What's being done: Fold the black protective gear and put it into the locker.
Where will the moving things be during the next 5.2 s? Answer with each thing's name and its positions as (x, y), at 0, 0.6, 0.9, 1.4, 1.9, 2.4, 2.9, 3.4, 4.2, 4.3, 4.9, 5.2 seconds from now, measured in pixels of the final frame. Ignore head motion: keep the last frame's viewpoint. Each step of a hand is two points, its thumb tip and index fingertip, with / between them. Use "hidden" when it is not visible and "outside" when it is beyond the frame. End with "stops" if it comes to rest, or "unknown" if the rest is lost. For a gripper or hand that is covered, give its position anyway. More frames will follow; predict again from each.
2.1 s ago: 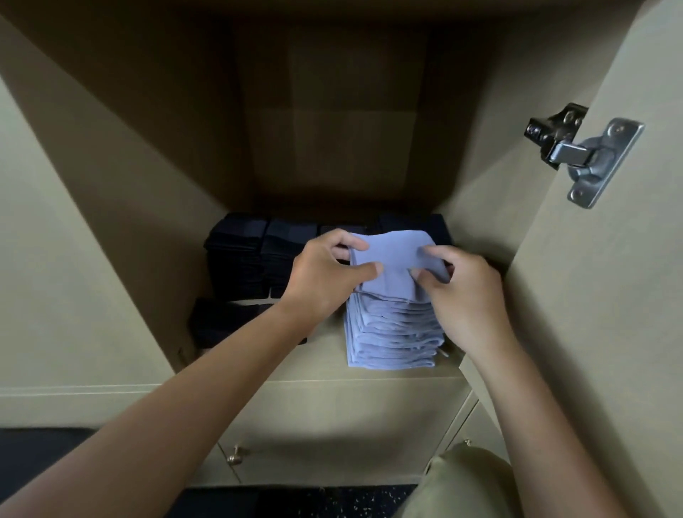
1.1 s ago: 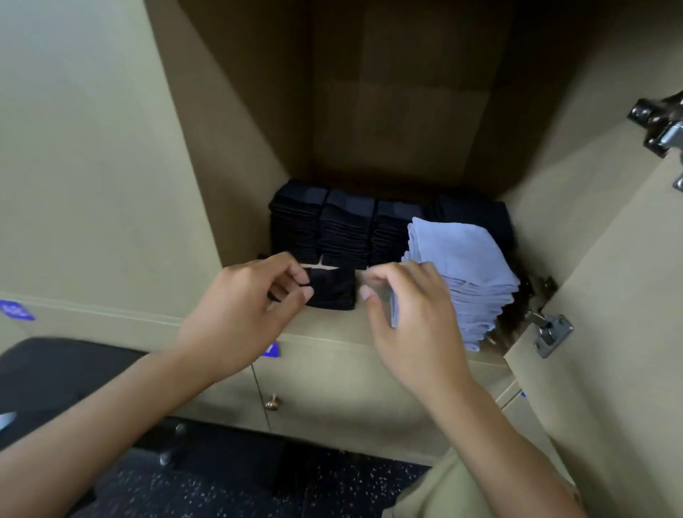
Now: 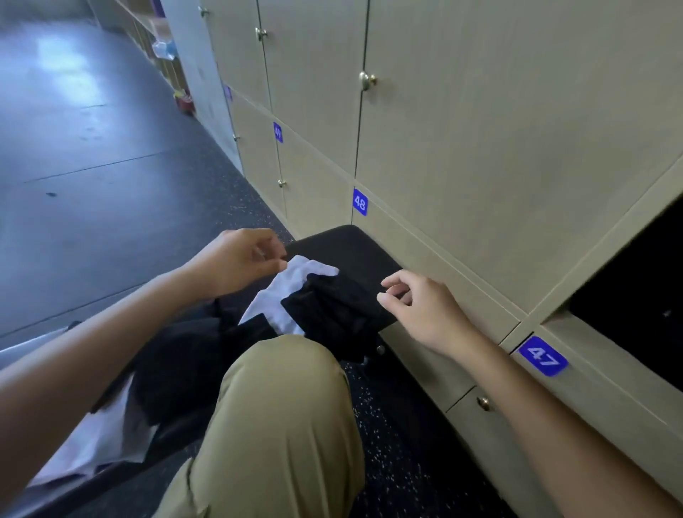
black protective sleeve: (333, 308) (333, 308) (337, 297) (418, 270) (531, 304) (577, 324) (628, 318) outside outside outside outside outside
left hand: (287, 265)/(283, 262) (311, 305)/(297, 301) (307, 294)/(296, 287) (345, 252)/(342, 256) (459, 283)/(447, 264) (498, 282)/(475, 251) (497, 251)/(512, 259) outside outside outside outside outside
right hand: (381, 295)/(383, 287) (354, 302)/(368, 292) (365, 287)/(374, 284) (482, 270)/(476, 267) (638, 326)/(632, 310) outside outside outside outside outside outside outside

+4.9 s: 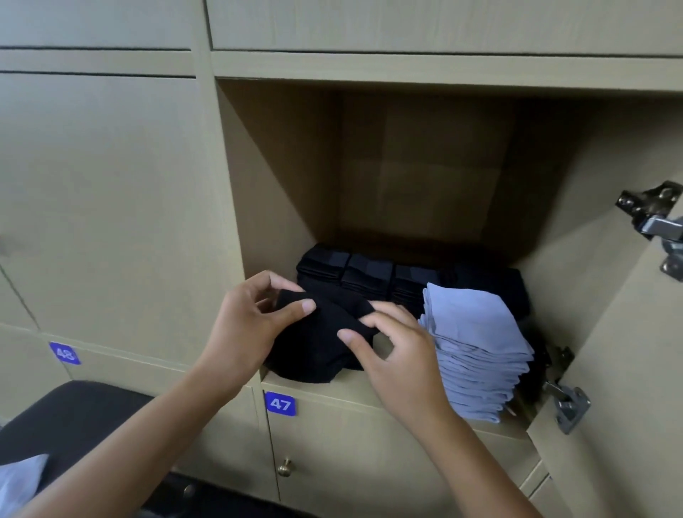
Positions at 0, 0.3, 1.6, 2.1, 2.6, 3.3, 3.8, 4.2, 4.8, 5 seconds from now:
black protective sleeve: (320, 333) (345, 339) (343, 328) (330, 362) (332, 363) (311, 375) (328, 341) (347, 326) (435, 267) (464, 252)
left hand: (312, 302)/(304, 297) (330, 299)/(330, 297) (314, 326)/(306, 304) (306, 327)/(302, 317) (310, 331)/(292, 318) (289, 314)/(284, 374) (301, 337)/(289, 298) (325, 331)/(325, 288) (335, 342)/(331, 308) (334, 352)/(334, 321)
right hand: (343, 331)/(352, 335) (374, 308)/(372, 314) (379, 311)/(376, 307) (341, 348)/(354, 306) (350, 332)/(350, 324) (347, 337)/(337, 331) (361, 316)/(350, 306) (389, 316)/(383, 296) (457, 271)/(450, 237) (486, 252)/(480, 223)

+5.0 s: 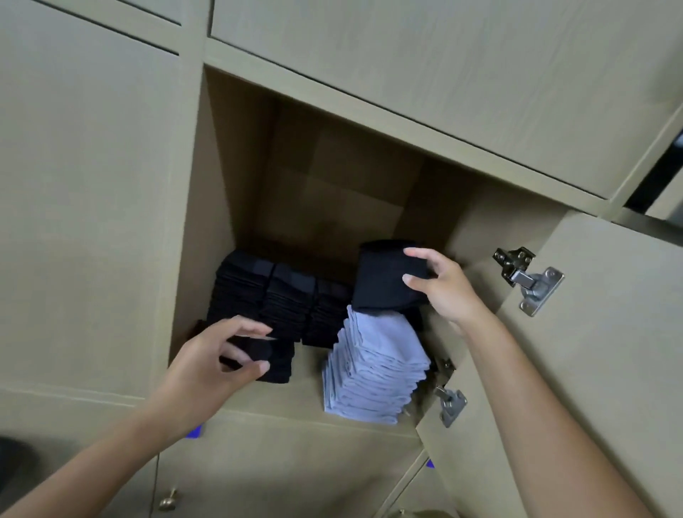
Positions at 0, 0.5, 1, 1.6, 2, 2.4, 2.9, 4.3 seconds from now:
black protective sleeve: (388, 277) (396, 276) (392, 291) (388, 293) (376, 292) (378, 299) (382, 314) hidden
left hand: (268, 365)/(272, 334) (263, 378)/(268, 348) (259, 379)/(263, 352) (257, 382)/(262, 355) (244, 381)/(250, 356) (234, 383)/(239, 363) (169, 384)/(169, 373) outside
right hand: (404, 279)/(401, 254) (416, 274)/(407, 255) (412, 297)/(404, 282) (385, 291)/(387, 281) (371, 295)/(373, 285) (352, 282)/(352, 283) (222, 389)/(219, 384) outside

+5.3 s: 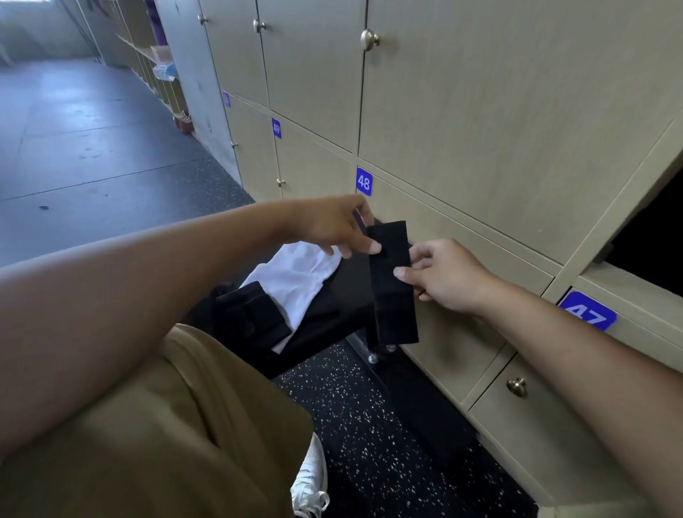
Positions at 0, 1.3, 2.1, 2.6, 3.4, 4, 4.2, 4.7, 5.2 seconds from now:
narrow black strap: (392, 283) (428, 279) (596, 245) (627, 274) outside outside outside outside hidden
wide black wrist wrap: (248, 318) (299, 272) (545, 287) (565, 278) (594, 288) (569, 276) (566, 273) (585, 270) (662, 270)
left hand: (379, 251)/(370, 230) (309, 260)/(305, 250) (559, 240)/(560, 267) (576, 268)/(579, 272) (600, 287)/(598, 270) (575, 276)/(559, 266) (570, 274)/(558, 263) (590, 263)/(575, 260) (661, 257)/(642, 253)
right hand: (393, 271)/(402, 275) (428, 257)/(436, 264) (598, 266)/(629, 272) (587, 299)/(620, 272) outside outside outside outside outside

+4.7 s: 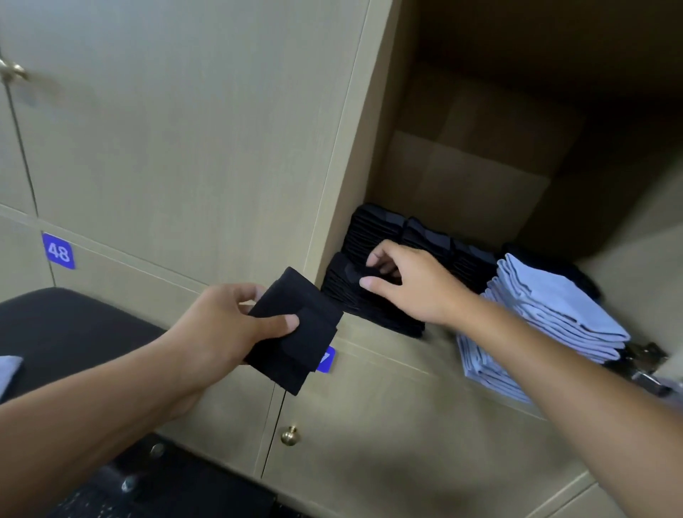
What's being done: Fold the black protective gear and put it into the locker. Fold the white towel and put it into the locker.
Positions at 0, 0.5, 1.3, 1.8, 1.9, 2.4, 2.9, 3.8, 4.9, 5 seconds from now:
wide black wrist wrap: (293, 330) (338, 318) (349, 301) (395, 259) (397, 239) (399, 203) (383, 208) (373, 210) hidden hidden
left hand: (297, 322)/(289, 319) (337, 308)/(328, 304) (329, 263)/(326, 259) (355, 307)/(342, 313) (354, 315)/(344, 322) (341, 313)/(329, 319) (344, 312)/(334, 314) (318, 316)/(309, 320) outside outside
right hand: (361, 279)/(370, 268) (353, 313)/(353, 293) (375, 303)/(379, 288) (416, 263)/(403, 238) (419, 246)/(410, 224) (417, 210)/(412, 192) (393, 212)/(397, 200) (381, 219)/(379, 212) (111, 393)/(107, 358) (63, 409)/(62, 371)

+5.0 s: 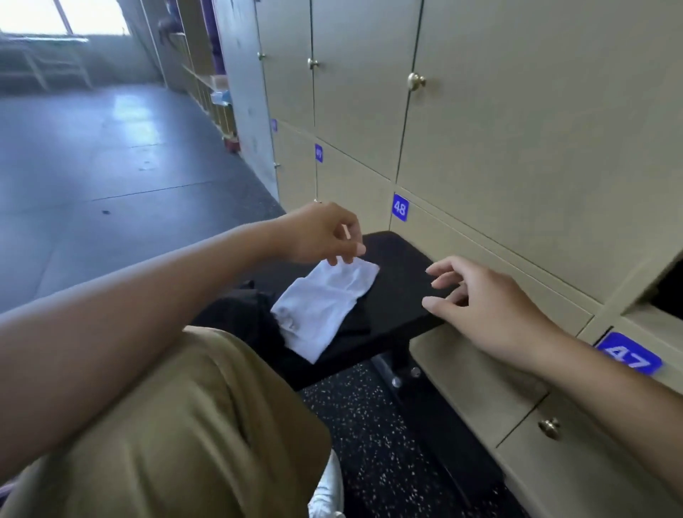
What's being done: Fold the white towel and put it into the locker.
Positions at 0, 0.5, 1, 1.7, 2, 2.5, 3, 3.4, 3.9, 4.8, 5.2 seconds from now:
white towel: (323, 304) (322, 304) (321, 292) (414, 280) (444, 284) (510, 250) (574, 271) (571, 275) (561, 250) (647, 303) outside
left hand: (364, 249)/(355, 252) (316, 282)/(299, 272) (323, 264)/(314, 264) (415, 236)/(405, 242) (460, 224)/(459, 204) (504, 192)/(501, 178) (554, 218)/(533, 223) (559, 204)/(549, 231) (510, 254)/(528, 256) (636, 242)/(612, 261) (640, 258)/(648, 279)
right hand: (423, 297)/(424, 275) (367, 304)/(372, 285) (385, 284)/(390, 269) (445, 231)/(422, 241) (490, 246)/(489, 247) (577, 236)/(564, 244) (648, 245)/(650, 230) (640, 251)/(646, 229) (650, 285)/(630, 233) outside outside

